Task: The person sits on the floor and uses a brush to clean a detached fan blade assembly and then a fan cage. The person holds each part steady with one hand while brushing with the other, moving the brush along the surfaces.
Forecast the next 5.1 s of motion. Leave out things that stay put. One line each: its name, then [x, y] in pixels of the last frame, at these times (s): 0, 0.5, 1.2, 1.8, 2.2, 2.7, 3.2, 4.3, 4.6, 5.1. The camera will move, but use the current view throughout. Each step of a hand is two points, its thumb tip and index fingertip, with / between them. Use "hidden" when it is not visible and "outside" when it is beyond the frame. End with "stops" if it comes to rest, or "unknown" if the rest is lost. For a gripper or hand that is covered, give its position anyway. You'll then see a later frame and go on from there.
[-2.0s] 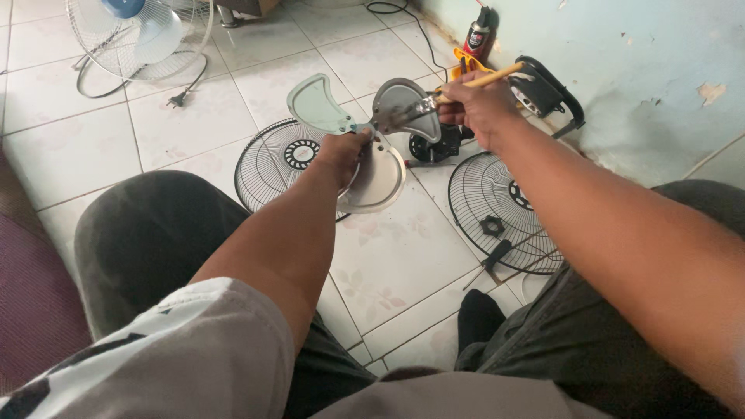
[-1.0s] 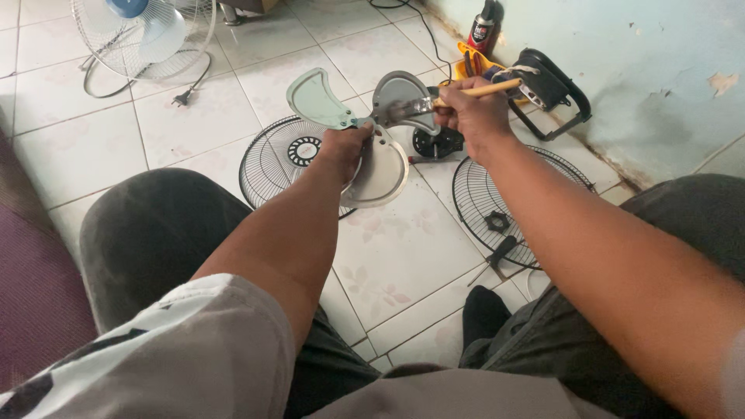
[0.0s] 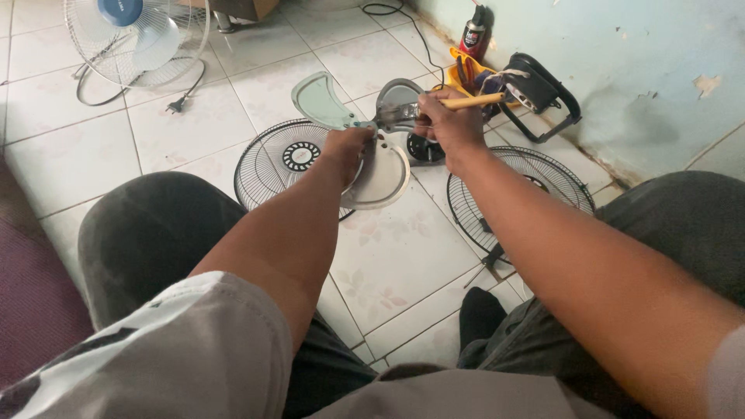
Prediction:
wooden-handled paintbrush: [438, 107] [427, 117] [418, 117] [431, 104] [440, 101] [444, 104] [407, 111] [398, 167] [385, 159] [369, 161]
three-bladed metal fan propeller: [371, 127] [371, 132] [384, 135] [393, 150] [399, 163] [395, 179] [404, 184] [388, 163] [497, 155] [497, 155]
left hand: [371, 130]/[376, 137] [369, 132]/[369, 143] [379, 156]/[378, 155] [391, 156]/[386, 156] [392, 157]/[390, 161] [392, 174]/[386, 177] [394, 180]/[396, 186] [371, 165]/[375, 171] [356, 171]/[361, 172] [333, 176]/[318, 160]
right hand: [424, 100]/[425, 103] [403, 122]/[407, 121] [397, 123]/[399, 121] [408, 105]/[412, 107] [422, 97]/[426, 101] [426, 101]/[432, 107] [391, 122]/[401, 122] [390, 165]/[389, 159] [375, 158]/[376, 147] [358, 163]/[363, 162]

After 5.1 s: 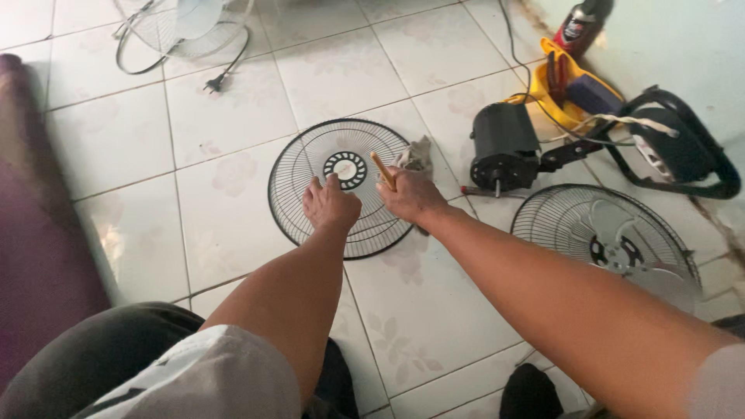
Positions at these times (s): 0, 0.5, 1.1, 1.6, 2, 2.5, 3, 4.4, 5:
wooden-handled paintbrush: [392, 184] [451, 202] [441, 225] [441, 232] [439, 230] [442, 201] [404, 146] [431, 75] [429, 32]
black wire fan cage with center badge: [345, 177] [372, 182] [370, 231] [369, 246] [372, 253] [366, 227] [372, 208] [394, 206] [378, 177]
crumpled gray rag: [416, 157] [451, 154] [410, 169] stops
left hand: [348, 196]/[332, 174] [379, 221]/[363, 211] [297, 184]/[279, 207] [289, 206]/[284, 218] [293, 212]/[284, 224] [278, 177]/[267, 194] [288, 136]/[284, 161] [310, 126]/[313, 142] [303, 82]/[306, 106]
right hand: [379, 188]/[385, 184] [438, 194]/[446, 190] [425, 209]/[438, 208] [425, 220]/[434, 219] [425, 219]/[436, 221] [426, 188]/[436, 187] [381, 116]/[394, 131] [407, 77]/[410, 77] [398, 35]/[405, 42]

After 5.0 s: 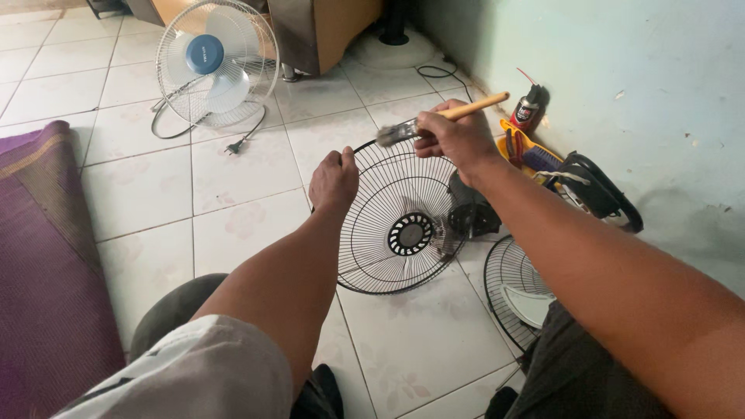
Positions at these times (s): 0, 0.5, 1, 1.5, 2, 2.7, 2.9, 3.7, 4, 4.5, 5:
wooden-handled paintbrush: [442, 118] [464, 115] [476, 141] [469, 151] [460, 157] [479, 146] [460, 143] [428, 176] [476, 162] [470, 167] [421, 195]
left hand: [347, 149]/[345, 166] [345, 152]/[341, 174] [343, 150]/[340, 173] [341, 152]/[340, 173] [336, 155]/[337, 172] [333, 157]/[337, 176] [333, 158]/[335, 175] [330, 156]/[333, 173] [324, 157]/[328, 173] [322, 157]/[327, 175] [328, 153]/[332, 171]
right hand: [421, 120]/[425, 123] [443, 113]/[446, 119] [456, 138]/[458, 141] [451, 148]/[450, 150] [445, 155]/[443, 156] [460, 144]/[461, 146] [441, 145]/[441, 147] [416, 177]/[415, 179] [453, 159]/[455, 160] [452, 167]/[451, 169] [408, 206]/[410, 196]

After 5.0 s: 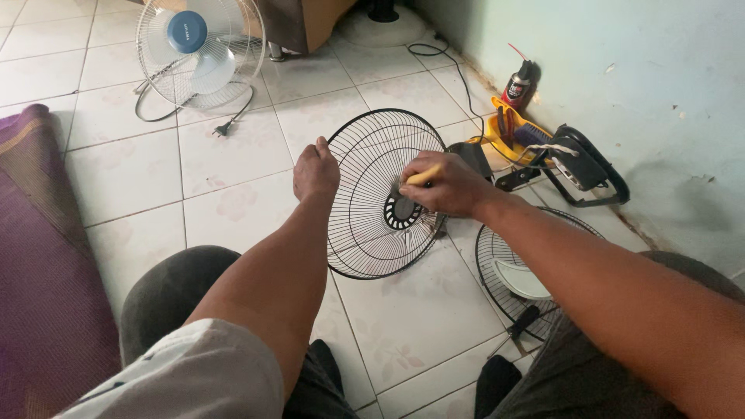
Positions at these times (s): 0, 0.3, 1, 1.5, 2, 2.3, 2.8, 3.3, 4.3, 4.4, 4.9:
wooden-handled paintbrush: [417, 179] [418, 136] [403, 169] [395, 169] [414, 170] [425, 165] [423, 112] [477, 100] [504, 136] [512, 136] [500, 127]
black wire fan cage with center badge: [391, 201] [394, 202] [398, 207] [397, 205] [396, 204] [398, 203] [401, 207] [398, 209] [388, 218] stops
left hand: [322, 138]/[326, 157] [328, 138]/[332, 157] [331, 139]/[334, 155] [330, 137]/[333, 152] [333, 136]/[336, 153] [332, 134]/[335, 150] [337, 134]/[340, 151] [334, 135]/[337, 159] [317, 142]/[323, 168] [315, 143]/[321, 167] [307, 147]/[314, 165]
right hand: [404, 190]/[406, 180] [406, 155]/[405, 149] [398, 179]/[390, 169] [386, 180]/[383, 170] [404, 176]/[406, 173] [414, 171]/[413, 165] [411, 99]/[413, 107] [468, 83]/[467, 95] [501, 116]/[493, 127] [507, 115]/[499, 125] [498, 111]/[491, 120]

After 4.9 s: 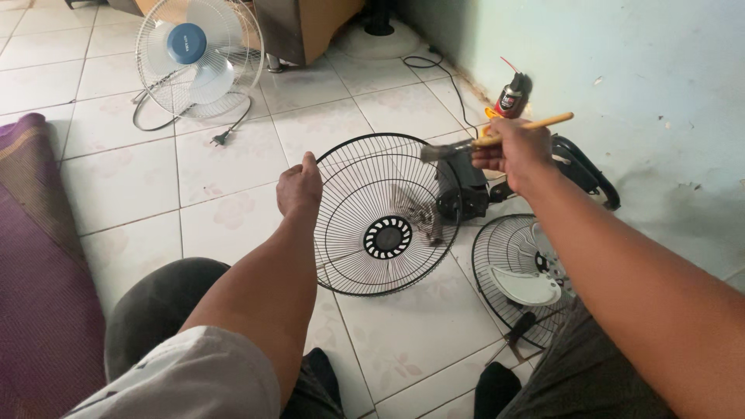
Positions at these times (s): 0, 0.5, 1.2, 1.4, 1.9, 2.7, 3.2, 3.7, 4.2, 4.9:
wooden-handled paintbrush: [495, 137] [469, 116] [443, 175] [435, 176] [417, 139] [462, 151] [423, 128] [479, 132] [469, 137] [475, 127]
left hand: [307, 155]/[313, 173] [302, 167]/[313, 183] [304, 175]/[313, 195] [320, 148]/[324, 162] [323, 145]/[321, 160] [313, 148]/[315, 164] [315, 147]/[318, 166] stops
right hand: [493, 122]/[486, 130] [472, 92]/[467, 107] [427, 151]/[425, 146] [416, 153]/[420, 147] [404, 120]/[401, 128] [447, 139]/[447, 142] [406, 116]/[409, 117] [461, 127]/[467, 130] [455, 124]/[463, 128] [465, 115]/[470, 122]

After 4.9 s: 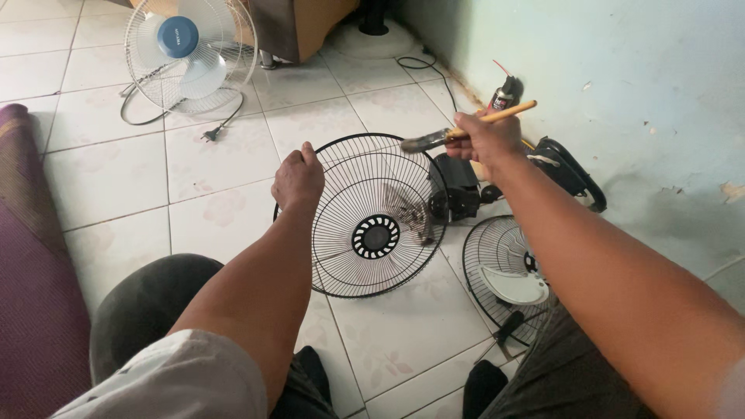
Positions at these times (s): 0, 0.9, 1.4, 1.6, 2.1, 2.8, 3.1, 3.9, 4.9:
wooden-handled paintbrush: [468, 127] [471, 123] [480, 142] [482, 138] [466, 154] [465, 171] [422, 145] [437, 177] [424, 151]
left hand: [307, 145]/[311, 166] [305, 147]/[304, 171] [303, 147]/[304, 174] [304, 148]/[305, 174] [301, 149]/[302, 176] [291, 149]/[293, 174] [296, 150]/[296, 173] [296, 149]/[296, 173] [293, 155]/[299, 175]
right hand: [458, 115]/[463, 122] [461, 110]/[466, 117] [472, 130]/[474, 137] [471, 123]/[475, 128] [454, 141]/[460, 147] [450, 153]/[456, 159] [411, 137]/[416, 142] [421, 172]/[426, 175] [417, 139]/[417, 137]

